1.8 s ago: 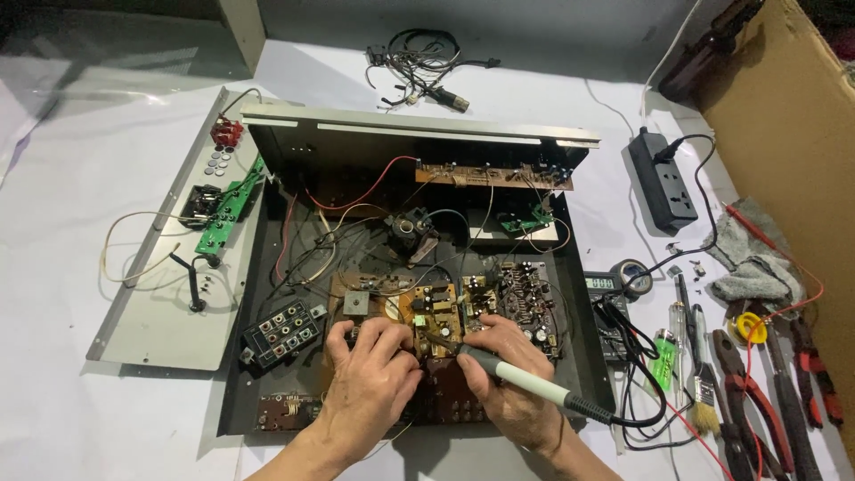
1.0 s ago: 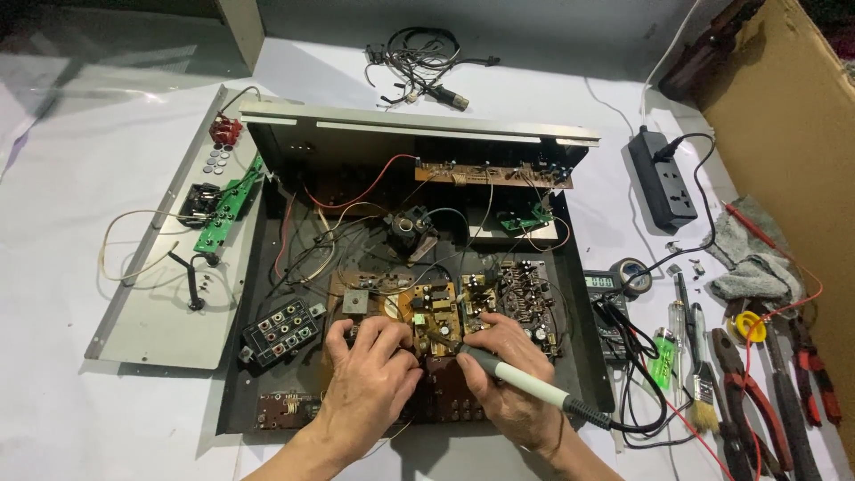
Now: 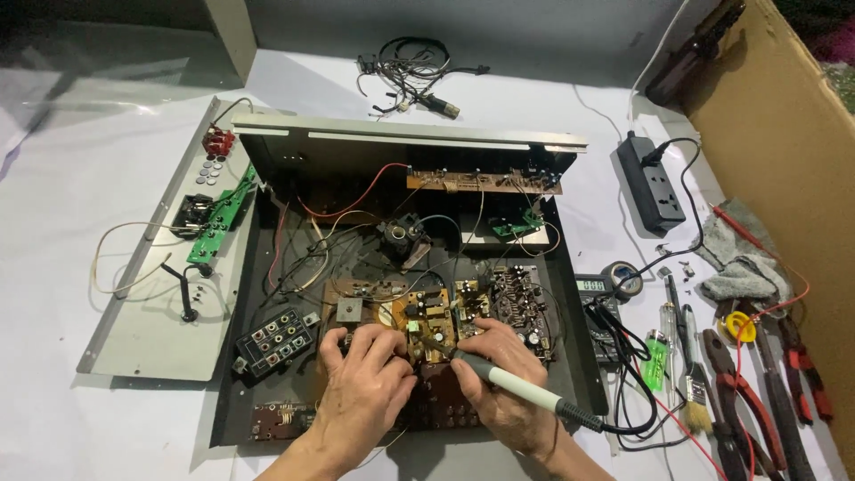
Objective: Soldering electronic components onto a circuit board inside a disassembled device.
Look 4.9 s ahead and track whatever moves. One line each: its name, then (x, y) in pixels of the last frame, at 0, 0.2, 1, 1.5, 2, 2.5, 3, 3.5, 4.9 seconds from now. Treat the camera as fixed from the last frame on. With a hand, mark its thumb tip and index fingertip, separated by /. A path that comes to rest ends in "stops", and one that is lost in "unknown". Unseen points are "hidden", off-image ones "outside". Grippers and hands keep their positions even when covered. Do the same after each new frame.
left hand: (411, 382)/(402, 379) (413, 382)/(404, 377) (412, 380)/(403, 379) (412, 381)/(404, 378) (411, 376)/(403, 375) (408, 379)/(399, 374) (408, 377)/(398, 376) outside/(454, 449) unknown

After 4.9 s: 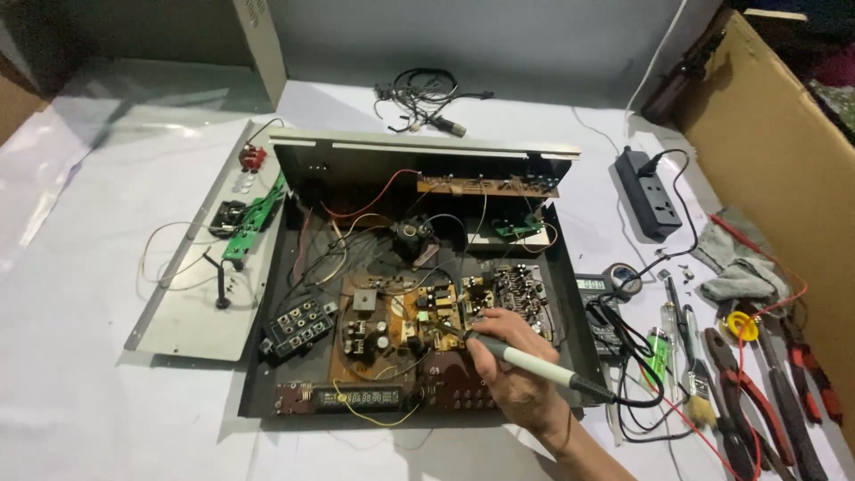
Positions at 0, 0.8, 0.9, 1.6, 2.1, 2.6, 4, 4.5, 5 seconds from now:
white and grey soldering iron: (520, 358) (526, 357) (531, 358) (520, 358) (514, 353) (499, 368) (492, 378) stops
right hand: (472, 342)/(473, 333) (478, 341)/(478, 330) (480, 340)/(480, 329) (469, 343)/(472, 331) (466, 341)/(468, 331) (449, 354)/(454, 343) stops

